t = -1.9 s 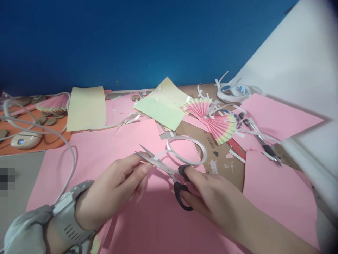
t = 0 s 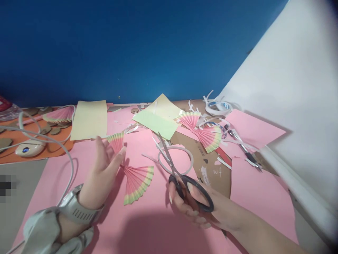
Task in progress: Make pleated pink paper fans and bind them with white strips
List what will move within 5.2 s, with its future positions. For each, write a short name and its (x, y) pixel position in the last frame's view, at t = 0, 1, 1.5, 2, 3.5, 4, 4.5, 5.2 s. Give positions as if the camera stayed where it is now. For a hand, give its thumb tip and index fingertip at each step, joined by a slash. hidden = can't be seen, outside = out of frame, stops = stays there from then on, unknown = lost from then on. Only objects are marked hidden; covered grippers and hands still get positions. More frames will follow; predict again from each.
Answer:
black-handled scissors: (177, 176) hidden hidden (231, 175) stops
pleated pink paper fan: (199, 131) (199, 131) (199, 131) (199, 131) (136, 162) (145, 159) (152, 163) (153, 163)

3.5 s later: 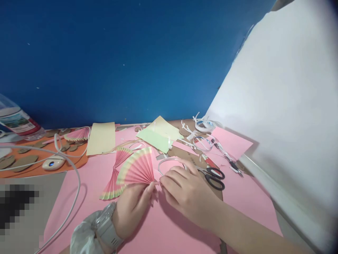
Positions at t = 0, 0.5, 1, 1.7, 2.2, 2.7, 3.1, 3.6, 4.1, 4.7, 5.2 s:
pleated pink paper fan: (142, 171) (149, 168) (155, 172) (155, 171) (158, 174) (157, 173) (159, 176) stops
left hand: (153, 185)/(156, 201) (152, 179)/(153, 196) (157, 182)/(158, 204) (156, 178)/(157, 203) (156, 181)/(157, 207) (157, 179)/(156, 204) (157, 182)/(156, 206) (158, 182)/(155, 206) (159, 183)/(154, 204) (158, 183)/(156, 208) (156, 183)/(155, 209)
right hand: (167, 185)/(164, 186) (167, 187)/(159, 186) (167, 178)/(168, 173) (178, 173)/(173, 165) (175, 163)/(180, 173) (195, 149)/(195, 136) (178, 160)/(173, 157) (178, 160)/(174, 162) (176, 166)/(175, 165) (175, 164)/(179, 172) (174, 164)/(178, 172)

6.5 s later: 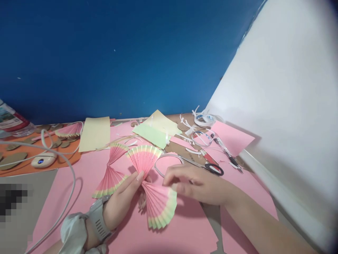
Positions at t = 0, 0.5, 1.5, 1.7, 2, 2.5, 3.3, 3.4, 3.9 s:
thin white tape roll: (169, 165) (172, 161) (172, 161) (170, 164) (176, 162) (176, 161) (170, 171) (171, 170) (168, 172)
right hand: (172, 185)/(169, 191) (169, 173)/(169, 174) (168, 166)/(173, 176) (169, 177)/(168, 179) (170, 180)/(168, 182) (173, 183)/(165, 183) (166, 181)/(163, 181) (165, 182)/(160, 182) (168, 181)/(166, 184)

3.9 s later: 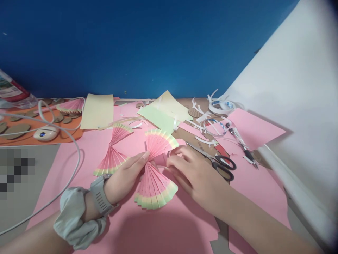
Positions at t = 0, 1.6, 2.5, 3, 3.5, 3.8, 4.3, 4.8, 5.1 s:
thin white tape roll: (174, 159) (162, 185) (187, 162) hidden hidden hidden hidden hidden hidden
pleated pink paper fan: (153, 164) (147, 175) (152, 175) (152, 174) (149, 182) stops
right hand: (173, 168)/(170, 171) (170, 180)/(163, 188) (172, 153)/(171, 157) (179, 191)/(171, 196) (171, 172)/(175, 183) (169, 171)/(174, 180) (167, 173)/(174, 180) stops

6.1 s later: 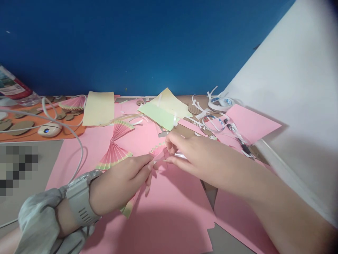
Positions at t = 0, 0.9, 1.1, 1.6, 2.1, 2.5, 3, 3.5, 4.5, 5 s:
thin white tape roll: (180, 155) hidden hidden hidden hidden hidden hidden hidden (170, 142) (171, 137)
pleated pink paper fan: (151, 166) (153, 165) (154, 167) (154, 165) (154, 164) (154, 162) (153, 161) (153, 152) (155, 159) (154, 167)
left hand: (152, 165)/(156, 178) (156, 173)/(155, 187) (161, 172)/(160, 191) (161, 162)/(150, 169) (162, 163)/(159, 177) (158, 164)/(159, 173) (156, 156)/(159, 170) (152, 152)/(152, 170) (160, 163)/(156, 182) (164, 163)/(159, 175)
right hand: (173, 153)/(174, 151) (174, 150)/(184, 159) (173, 153)/(184, 162) (176, 167)/(183, 178) (176, 155)/(185, 166) (180, 157)/(184, 164) (183, 161)/(179, 162) (180, 161)/(176, 160) (177, 152)/(178, 155) (178, 155)/(178, 158)

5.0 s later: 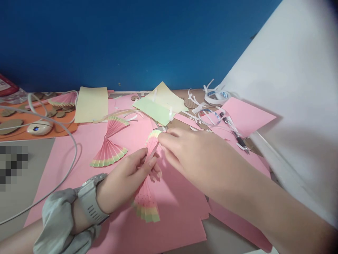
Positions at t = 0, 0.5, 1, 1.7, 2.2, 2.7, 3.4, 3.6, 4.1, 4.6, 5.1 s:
black-handled scissors: hidden hidden hidden hidden hidden hidden hidden hidden hidden (221, 144) (208, 147)
thin white tape roll: (165, 132) (164, 137) (174, 143) (181, 148) (184, 165) (183, 161) (178, 157) (180, 158) (173, 155) (169, 150) (167, 149)
pleated pink paper fan: (148, 162) (147, 155) (150, 157) (151, 174) (165, 191) (153, 189) (123, 216) (122, 218) (122, 223) (120, 213) (119, 207)
left hand: (158, 158)/(153, 171) (153, 151)/(152, 166) (154, 155)/(148, 172) (159, 169)/(155, 188) (160, 200)/(159, 217) (165, 188)/(156, 194) (157, 164)/(153, 178) (161, 169)/(158, 180) (161, 162)/(162, 169) (152, 156)/(151, 170) (149, 154)/(151, 166)
right hand: (172, 150)/(172, 152) (172, 149)/(176, 153) (172, 146)/(178, 147) (178, 150)/(186, 158) (177, 185)/(165, 178) (170, 177)/(178, 179) (176, 158)/(178, 167) (177, 160)/(181, 172) (171, 156)/(163, 151) (181, 160)/(171, 143) (222, 152)/(217, 152)

